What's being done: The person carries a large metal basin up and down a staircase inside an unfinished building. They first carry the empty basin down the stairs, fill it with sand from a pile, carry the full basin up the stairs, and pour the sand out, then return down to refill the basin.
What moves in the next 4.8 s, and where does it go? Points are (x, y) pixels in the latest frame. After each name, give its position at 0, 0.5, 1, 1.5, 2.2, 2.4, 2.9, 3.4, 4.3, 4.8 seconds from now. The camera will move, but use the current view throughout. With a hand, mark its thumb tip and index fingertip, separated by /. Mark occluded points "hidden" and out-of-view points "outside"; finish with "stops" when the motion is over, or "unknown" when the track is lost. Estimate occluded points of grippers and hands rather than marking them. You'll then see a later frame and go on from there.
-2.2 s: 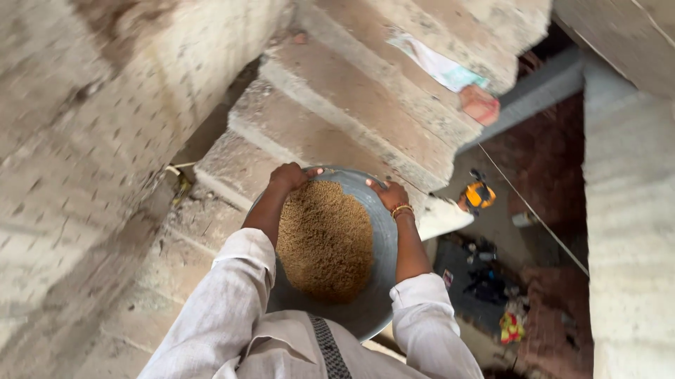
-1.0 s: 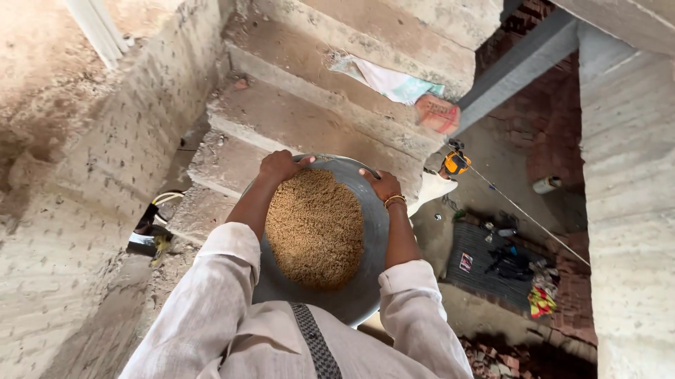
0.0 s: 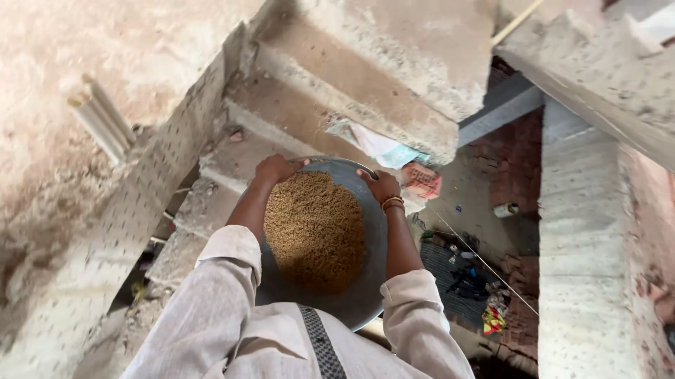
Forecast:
large grey metal basin: (316, 242) (333, 215) (362, 175) (363, 143) (375, 70) (395, 45) (422, 30) outside outside outside
left hand: (311, 162)/(284, 174) (346, 133)/(316, 142) (372, 92)/(338, 104) (364, 58)/(335, 77) outside/(346, 2) outside outside outside outside outside
right hand: (357, 170)/(372, 188) (388, 155)/(400, 176) (408, 115)/(415, 139) (407, 79)/(419, 100) (419, 8)/(434, 31) outside/(460, 4) outside/(485, 1) outside outside outside

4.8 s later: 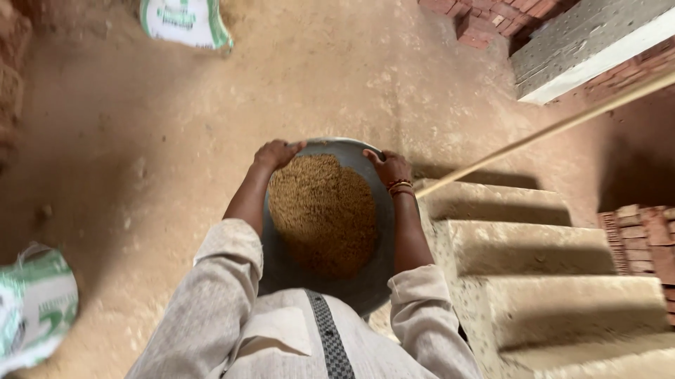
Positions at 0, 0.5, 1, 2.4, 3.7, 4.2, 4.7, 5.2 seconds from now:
large grey metal basin: (325, 226) (342, 155) (347, 92) outside outside outside outside outside
left hand: (306, 144)/(290, 157) (323, 75)/(303, 88) (326, 9)/(307, 27) outside outside outside outside outside
right hand: (365, 151)/(376, 166) (379, 80)/(391, 99) (381, 14)/(393, 34) outside outside outside outside outside

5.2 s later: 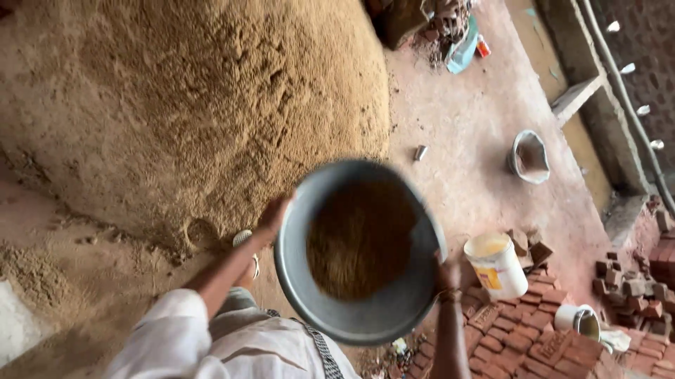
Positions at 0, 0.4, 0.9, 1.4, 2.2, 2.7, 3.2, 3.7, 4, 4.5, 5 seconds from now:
large grey metal basin: (359, 253) (288, 193) (291, 213) (266, 190) outside outside outside outside outside outside outside
left hand: (292, 184)/(294, 197) (194, 153)/(201, 162) (214, 188)/(220, 192) (177, 173)/(175, 203) outside outside outside outside outside outside outside
right hand: (398, 278)/(403, 292) (348, 215)/(359, 231) (350, 195)/(357, 194) (340, 158)/(339, 157) (282, 304)/(293, 293) outside/(270, 363) outside outside outside outside outside

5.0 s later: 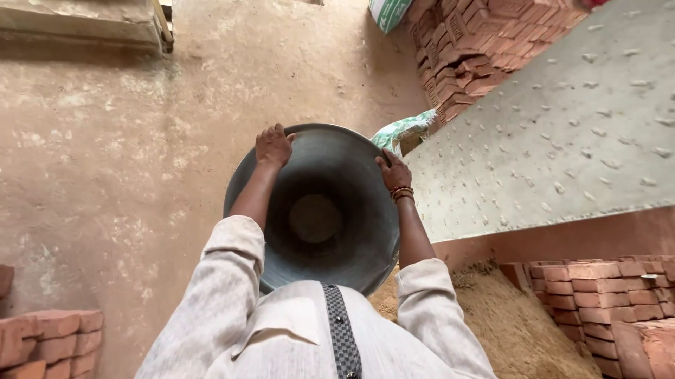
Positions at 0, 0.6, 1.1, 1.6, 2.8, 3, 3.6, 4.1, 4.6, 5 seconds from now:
large grey metal basin: (312, 213) (316, 125) (321, 90) (339, 25) outside outside outside outside outside outside
left hand: (295, 134)/(280, 132) (295, 50)/(280, 50) (300, 20)/(284, 19) outside outside outside outside outside outside outside
right hand: (375, 157)/(383, 148) (371, 71)/(377, 65) (368, 38)/(371, 34) outside outside outside outside outside outside outside

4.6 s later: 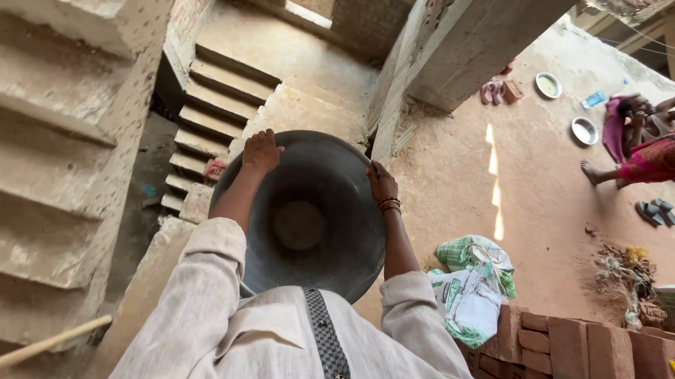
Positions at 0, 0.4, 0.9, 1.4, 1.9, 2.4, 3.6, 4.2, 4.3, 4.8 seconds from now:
large grey metal basin: (298, 219) (316, 180) (319, 138) (318, 119) (330, 108) (350, 99) (332, 57) (334, 57) (337, 57) (347, 49)
left hand: (283, 148)/(268, 136) (309, 113)/(295, 104) (306, 81)/(294, 73) (307, 65)/(296, 59) (328, 60)/(321, 52) (359, 54)/(355, 44) (320, 15)/(311, 10) (329, 17)/(321, 12) (333, 17)/(326, 11) (351, 12)/(347, 5)
right hand: (366, 167)/(374, 160) (384, 138)/(392, 133) (374, 94)/(381, 90) (370, 78)/(378, 76) (379, 80)/(386, 80) (401, 85)/(408, 86) (369, 22)/(375, 20) (372, 31)/(377, 30) (374, 34)/(379, 32) (385, 36)/(391, 38)

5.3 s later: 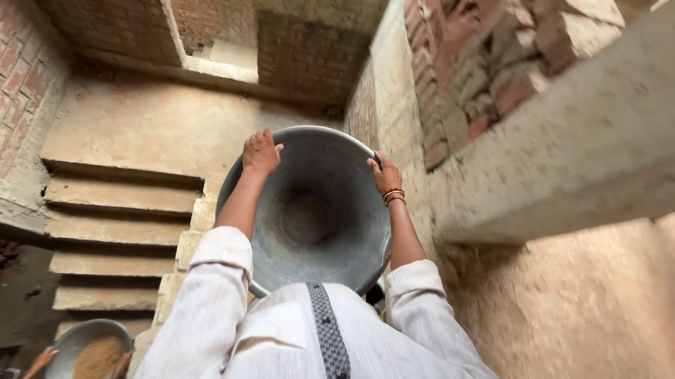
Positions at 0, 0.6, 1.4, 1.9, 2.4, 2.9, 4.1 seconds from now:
large grey metal basin: (305, 214) (281, 184) (304, 159) (305, 150) (294, 120) (271, 114) (268, 86)
left hand: (282, 146)/(267, 137) (245, 125)/(230, 120) (295, 102)/(287, 95) (291, 96)/(282, 89) (271, 72)/(261, 63) (239, 74)/(227, 70) (241, 55)/(231, 52)
right hand: (369, 160)/(376, 152) (328, 121)/(334, 112) (356, 122)/(362, 120) (353, 111)/(359, 108) (332, 78)/(337, 73) (297, 65)/(301, 59) (287, 45)/(290, 42)

